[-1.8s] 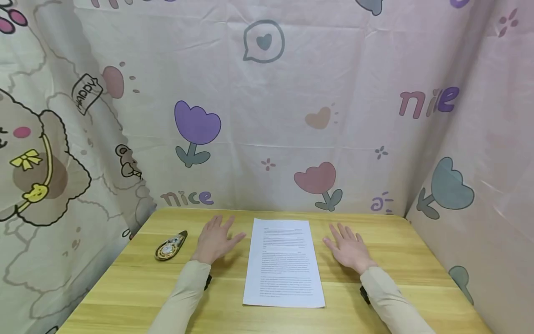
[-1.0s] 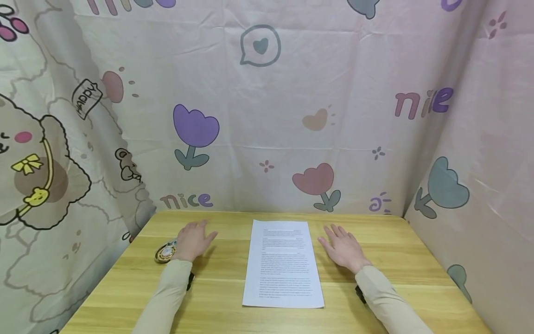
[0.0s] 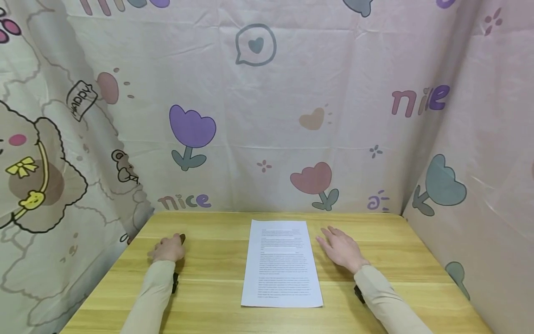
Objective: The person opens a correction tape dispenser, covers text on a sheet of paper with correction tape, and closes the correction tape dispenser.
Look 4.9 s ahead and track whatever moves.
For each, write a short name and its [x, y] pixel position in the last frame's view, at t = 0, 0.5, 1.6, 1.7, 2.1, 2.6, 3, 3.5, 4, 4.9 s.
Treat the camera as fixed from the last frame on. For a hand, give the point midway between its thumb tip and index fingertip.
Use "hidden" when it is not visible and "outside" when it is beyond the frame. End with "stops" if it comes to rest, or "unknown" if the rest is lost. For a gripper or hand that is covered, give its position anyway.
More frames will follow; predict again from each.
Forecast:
black and orange correction tape dispenser: hidden hidden [202, 239] [205, 243] [218, 242] [243, 242] [261, 239] [276, 234] [280, 236] [281, 234]
small dark dispenser cap: [182, 238] [184, 237] [200, 228] [202, 227] [215, 223] [234, 223] [244, 229] [252, 231] [256, 232] [245, 233]
left hand: [170, 242] [174, 243] [197, 229] [201, 228] [213, 222] [236, 225] [251, 231] [262, 231] [264, 234] [254, 236]
right hand: [316, 234] [315, 235] [311, 238] [310, 238] [304, 240] [288, 245] [276, 242] [272, 233] stops

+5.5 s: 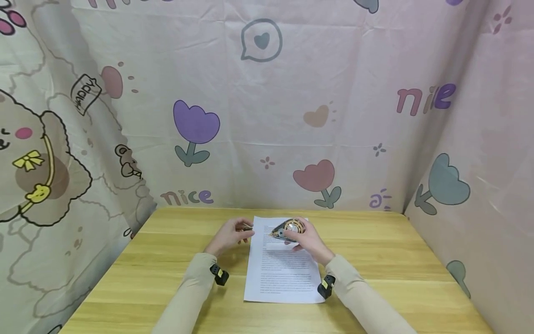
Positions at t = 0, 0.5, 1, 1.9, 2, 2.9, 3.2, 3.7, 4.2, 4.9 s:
black and orange correction tape dispenser: [290, 230] [293, 229] [294, 232] [292, 240] [291, 240] [291, 245] [291, 244] [288, 247] stops
small dark dispenser cap: [242, 228] [231, 235] [221, 237] hidden hidden [218, 240] stops
left hand: [248, 233] [231, 241] [219, 243] [217, 238] [219, 238] [259, 264] [260, 268] [261, 262] stops
right hand: [280, 230] [282, 232] [282, 236] [281, 244] [280, 245] [278, 252] [279, 249] [278, 255] stops

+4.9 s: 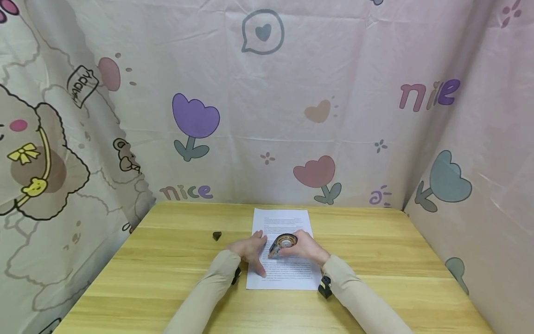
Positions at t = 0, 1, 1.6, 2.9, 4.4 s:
right hand: [274, 253] [274, 253] [274, 253] [280, 253] [286, 253]

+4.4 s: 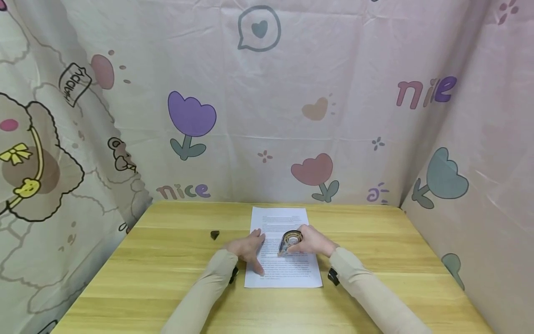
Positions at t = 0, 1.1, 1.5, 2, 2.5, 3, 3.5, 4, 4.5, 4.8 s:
black and orange correction tape dispenser: [290, 241] [295, 241] [295, 242] [297, 242] [299, 241] [303, 241] [305, 242] stops
right hand: [284, 251] [289, 251] [289, 252] [290, 251] [292, 252] [297, 251] [299, 252] stops

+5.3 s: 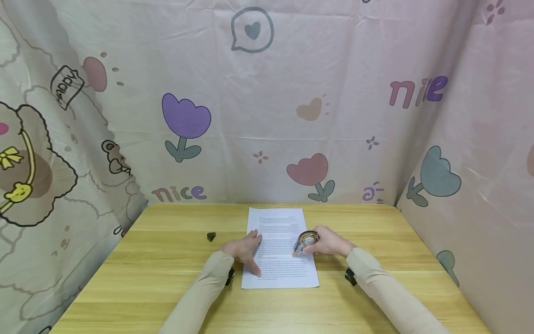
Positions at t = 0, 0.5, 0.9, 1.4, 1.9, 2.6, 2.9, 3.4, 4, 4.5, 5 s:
black and orange correction tape dispenser: [306, 241] [308, 242] [309, 241] [310, 241] [308, 241] [305, 231] [303, 230] [302, 226] [299, 226] stops
small dark dispenser cap: [211, 237] [211, 237] [211, 237] [211, 237] [211, 237] [211, 237] [211, 237] hidden hidden hidden [223, 228]
right hand: [301, 252] [303, 252] [304, 252] [304, 252] [303, 252] [296, 242] [294, 240] [292, 236] stops

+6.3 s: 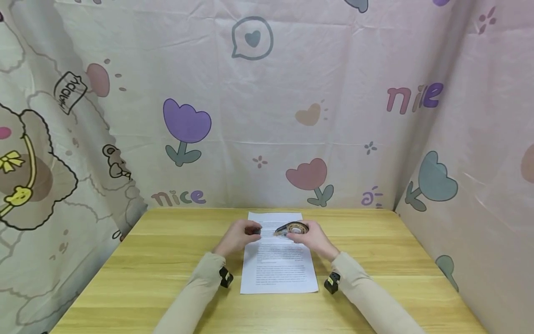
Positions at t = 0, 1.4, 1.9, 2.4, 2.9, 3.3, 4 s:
black and orange correction tape dispenser: [293, 229] [286, 231] [284, 232] [280, 240] [271, 238] [265, 237] [242, 234]
small dark dispenser cap: [254, 230] [258, 230] [259, 230] [263, 226] [264, 219] [264, 217] [244, 216]
left hand: [256, 235] [266, 236] [266, 236] [264, 228] [264, 222] [260, 219] [244, 217]
right hand: [282, 235] [276, 234] [275, 236] [273, 241] [266, 238] [268, 238] [275, 240]

